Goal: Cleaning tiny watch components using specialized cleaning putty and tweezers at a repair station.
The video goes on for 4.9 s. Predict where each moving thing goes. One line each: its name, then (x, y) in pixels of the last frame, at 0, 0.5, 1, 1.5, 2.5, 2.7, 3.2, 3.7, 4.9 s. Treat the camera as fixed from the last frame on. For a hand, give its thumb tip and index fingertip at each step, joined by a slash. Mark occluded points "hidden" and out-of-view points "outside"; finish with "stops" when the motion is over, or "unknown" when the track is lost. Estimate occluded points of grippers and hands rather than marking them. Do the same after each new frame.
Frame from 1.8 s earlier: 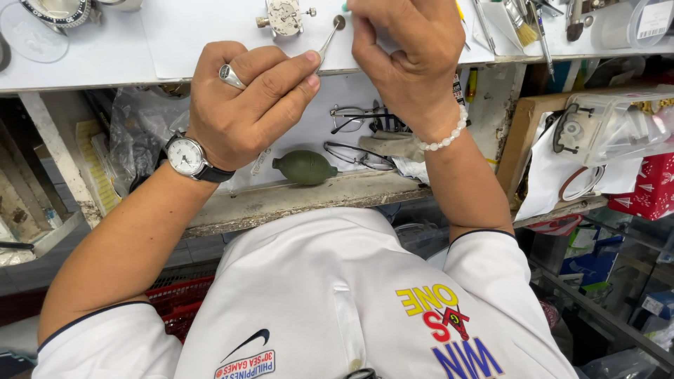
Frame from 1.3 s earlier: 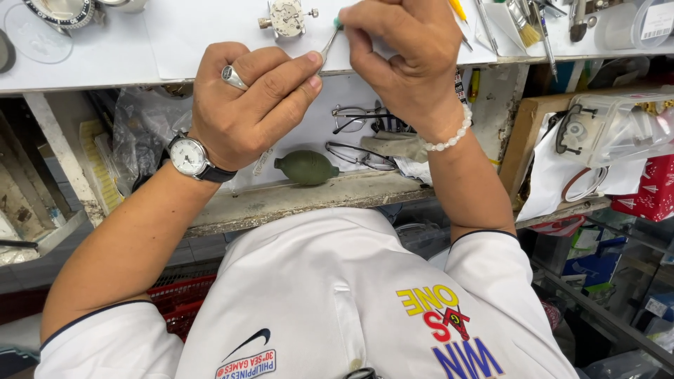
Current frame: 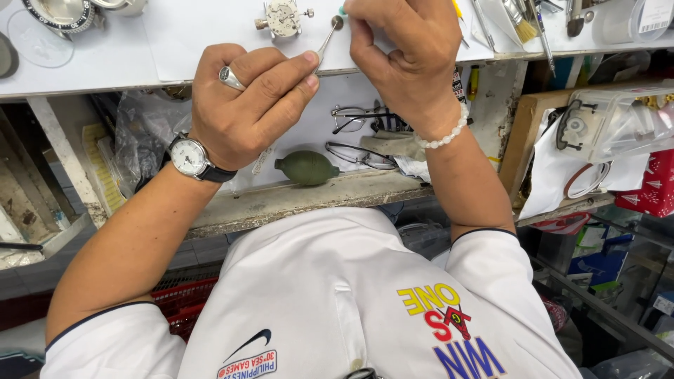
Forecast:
green cleaning putty: (342, 11) (342, 9) (346, 7) (350, 13) (338, 20) (340, 24) (354, 11) (339, 25) (341, 24)
steel tweezers: (322, 51) (323, 50) (323, 50) (322, 50) (323, 49) (322, 50) (284, 94) (278, 85) (279, 82)
left hand: (305, 70)/(308, 83) (305, 69)/(309, 81) (304, 68)/(309, 81) (305, 69)/(311, 80) (304, 69)/(308, 81) (305, 69)/(308, 81) (310, 68)/(305, 61) (311, 59)/(306, 54) (312, 54)/(309, 52)
right hand: (367, 6)/(356, 20) (362, 6)/(352, 20) (365, 4)/(357, 17) (373, 8)/(361, 22) (365, 14)/(355, 28) (366, 19)/(355, 30) (370, 14)/(372, 21) (356, 21)/(350, 24) (357, 23)/(351, 27)

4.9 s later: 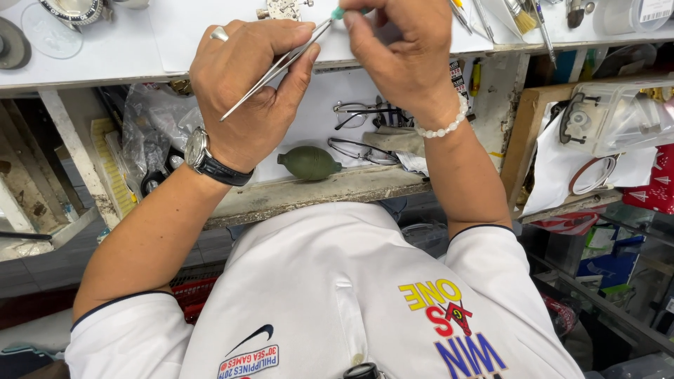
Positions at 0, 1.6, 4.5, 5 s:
green cleaning putty: (338, 13) hidden (370, 2) (370, 2)
steel tweezers: (277, 68) (291, 101) (258, 105) (256, 102)
tiny round metal watch part: (333, 18) (334, 6) (314, 22) (312, 17)
left hand: (310, 41)/(306, 39) (305, 63)/(310, 66) (288, 72)/(283, 71) (288, 66)/(280, 67)

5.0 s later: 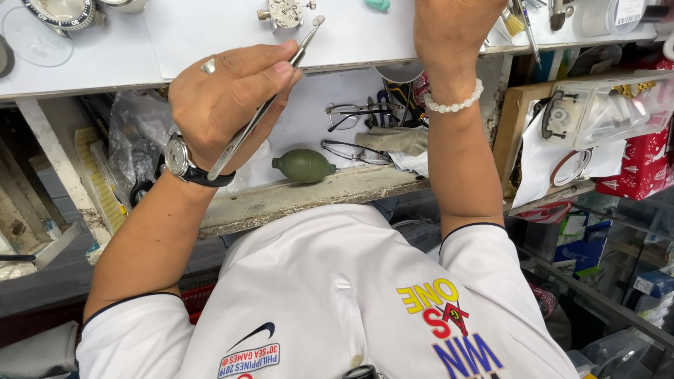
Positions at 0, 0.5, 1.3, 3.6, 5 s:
steel tweezers: (261, 106) (250, 93) (254, 96) (270, 112) (267, 111)
yellow-handled needle tool: hidden hidden (357, 25) hidden (392, 8)
left hand: (293, 69)/(288, 71) (287, 65)/(275, 62) (288, 65)/(275, 66) (289, 78)/(295, 79) (289, 76)/(291, 75)

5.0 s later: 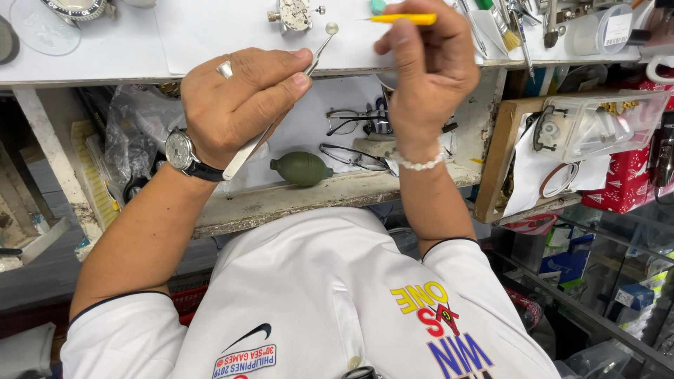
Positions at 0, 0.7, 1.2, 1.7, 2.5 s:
steel tweezers: (276, 111) (337, 143) (364, 129) (370, 91) (493, 108)
tiny round metal watch part: (332, 28) (330, 49) (306, 38) (326, 4) (344, 0)
yellow-handled needle tool: (402, 18) (436, 8) stops
left hand: (299, 78)/(302, 76) (342, 114)/(347, 107) (330, 87)/(355, 85) (320, 29)/outside (324, 26)/outside
right hand: (402, 22)/(407, 16) (371, 141)/(373, 128) (356, 110)/(353, 114) (361, 90)/(363, 85) (465, 95)/(471, 66)

